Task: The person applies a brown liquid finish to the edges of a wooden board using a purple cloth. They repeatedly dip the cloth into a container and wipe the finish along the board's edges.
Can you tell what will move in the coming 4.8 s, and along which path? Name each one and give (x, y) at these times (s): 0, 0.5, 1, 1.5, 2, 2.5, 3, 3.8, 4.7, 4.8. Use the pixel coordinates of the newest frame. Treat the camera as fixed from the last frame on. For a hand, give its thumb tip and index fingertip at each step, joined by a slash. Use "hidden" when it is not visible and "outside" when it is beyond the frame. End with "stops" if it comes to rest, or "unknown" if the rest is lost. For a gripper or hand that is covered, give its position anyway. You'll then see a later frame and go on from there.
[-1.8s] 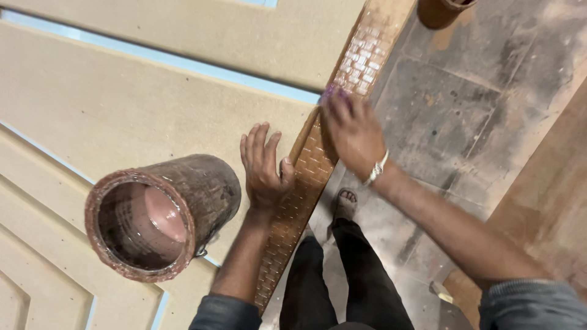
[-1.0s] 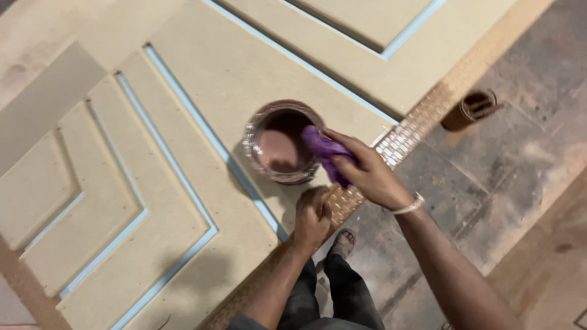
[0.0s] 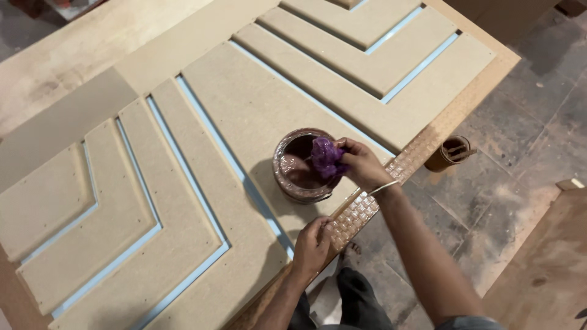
purple wiping cloth: (327, 157) (413, 149) (466, 102) (450, 108) (444, 119) (467, 91) (500, 57) (490, 71) (491, 76) (486, 90)
left hand: (330, 224)/(330, 219) (377, 200)/(373, 196) (421, 108)/(422, 103) (421, 104)/(420, 95) (424, 103)/(424, 94) (442, 93)/(442, 85) (462, 72)/(465, 60) (465, 76)/(464, 66) stops
right hand: (335, 156)/(328, 148) (423, 152)/(415, 132) (466, 102)/(469, 94) (455, 107)/(455, 109) (445, 116)/(446, 114) (466, 98)/(468, 91) (504, 55)/(504, 51) (486, 72)/(488, 70) (496, 85)/(485, 72) (484, 100)/(480, 85)

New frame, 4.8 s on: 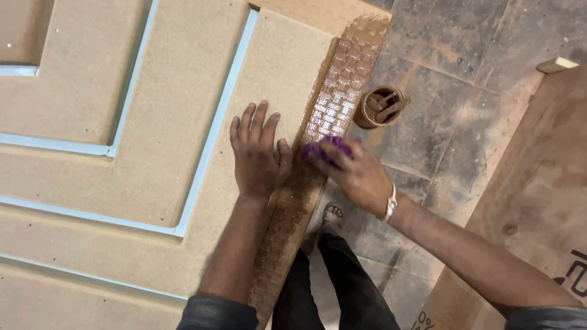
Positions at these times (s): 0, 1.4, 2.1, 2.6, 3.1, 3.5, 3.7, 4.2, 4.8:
purple wiping cloth: (327, 150) (356, 31) (325, 136) (287, 258) outside outside outside outside outside
left hand: (282, 143)/(276, 117) (285, 148)/(286, 120) (277, 140)/(278, 118) (266, 150)/(273, 140) outside outside outside outside outside
right hand: (333, 162)/(309, 153) (353, 47)/(351, 28) (350, 144)/(315, 134) (302, 278)/(282, 262) outside outside outside outside outside

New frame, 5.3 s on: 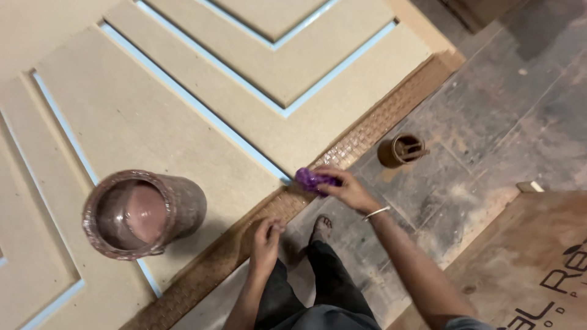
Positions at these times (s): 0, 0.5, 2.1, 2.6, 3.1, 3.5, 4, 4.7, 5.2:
purple wiping cloth: (315, 180) (318, 186) (425, 84) (464, 76) (466, 72) (476, 71) (468, 75) (425, 112) (404, 137)
left hand: (277, 225)/(280, 220) (296, 180)/(298, 174) (401, 84)/(404, 74) (400, 89)/(399, 78) (400, 91)/(398, 79) (397, 92)/(397, 80) (399, 92)/(398, 80) (398, 92)/(397, 82) (343, 136)/(348, 127)
right hand: (322, 188)/(312, 172) (326, 197)/(318, 185) (424, 96)/(421, 85) (468, 74)/(471, 73) (471, 69)/(476, 66) (473, 68)/(479, 64) (460, 78)/(460, 75) (420, 117)/(427, 108) (397, 140)/(405, 131)

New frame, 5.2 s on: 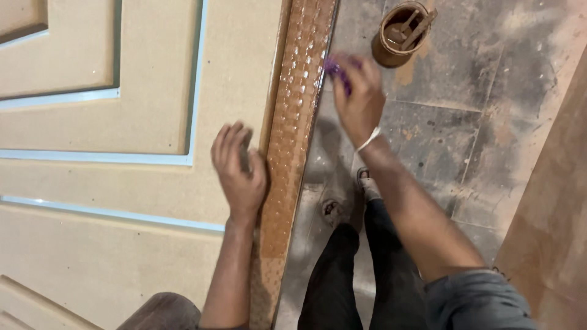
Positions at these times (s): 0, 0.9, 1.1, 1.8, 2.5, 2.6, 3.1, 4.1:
purple wiping cloth: (338, 72) (308, 186) (290, 285) (285, 289) (279, 315) (289, 272) outside (259, 329)
left hand: (250, 147)/(248, 129) (251, 237)/(245, 218) (245, 252)/(239, 234) (248, 265)/(240, 244) (251, 269)/(245, 246) (250, 269)/(245, 248) outside/(237, 316) outside
right hand: (334, 83)/(334, 63) (306, 185)/(308, 174) (290, 279)/(289, 264) (288, 283)/(289, 275) (282, 316)/(281, 309) (293, 276)/(291, 269) outside outside/(258, 328)

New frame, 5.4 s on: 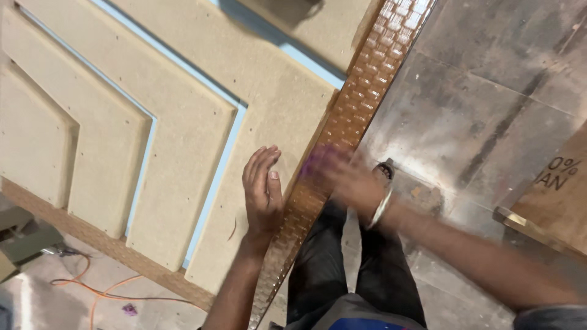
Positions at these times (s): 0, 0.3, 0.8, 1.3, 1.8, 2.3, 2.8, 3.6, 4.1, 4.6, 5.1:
purple wiping cloth: (323, 162) (339, 130) (275, 251) (241, 329) (262, 279) (303, 201) outside outside outside hidden hidden
left hand: (272, 175)/(279, 156) (251, 215)/(257, 199) (222, 301)/(227, 284) outside/(208, 327) outside (251, 276)/(256, 259) (406, 71)/(406, 64) outside outside unknown
right hand: (325, 184)/(314, 168) (340, 155)/(324, 138) (295, 268)/(272, 261) outside (280, 295)/(255, 288) (327, 216)/(295, 209) outside outside outside unknown

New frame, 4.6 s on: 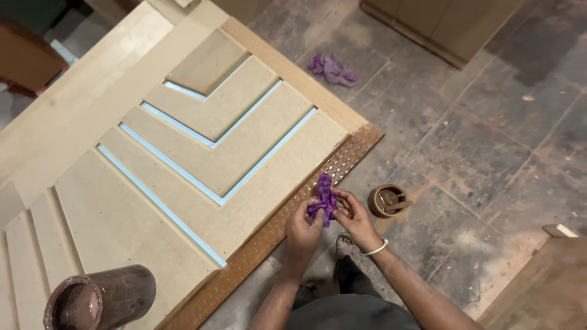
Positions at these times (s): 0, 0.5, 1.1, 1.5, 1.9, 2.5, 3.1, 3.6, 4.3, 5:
purple wiping cloth: (324, 200) (336, 261) outside outside outside outside outside outside outside outside
left hand: (321, 212)/(318, 203) (303, 256)/(304, 244) outside outside outside outside unknown
right hand: (333, 211)/(332, 192) (379, 252)/(378, 247) outside outside outside outside outside outside outside outside

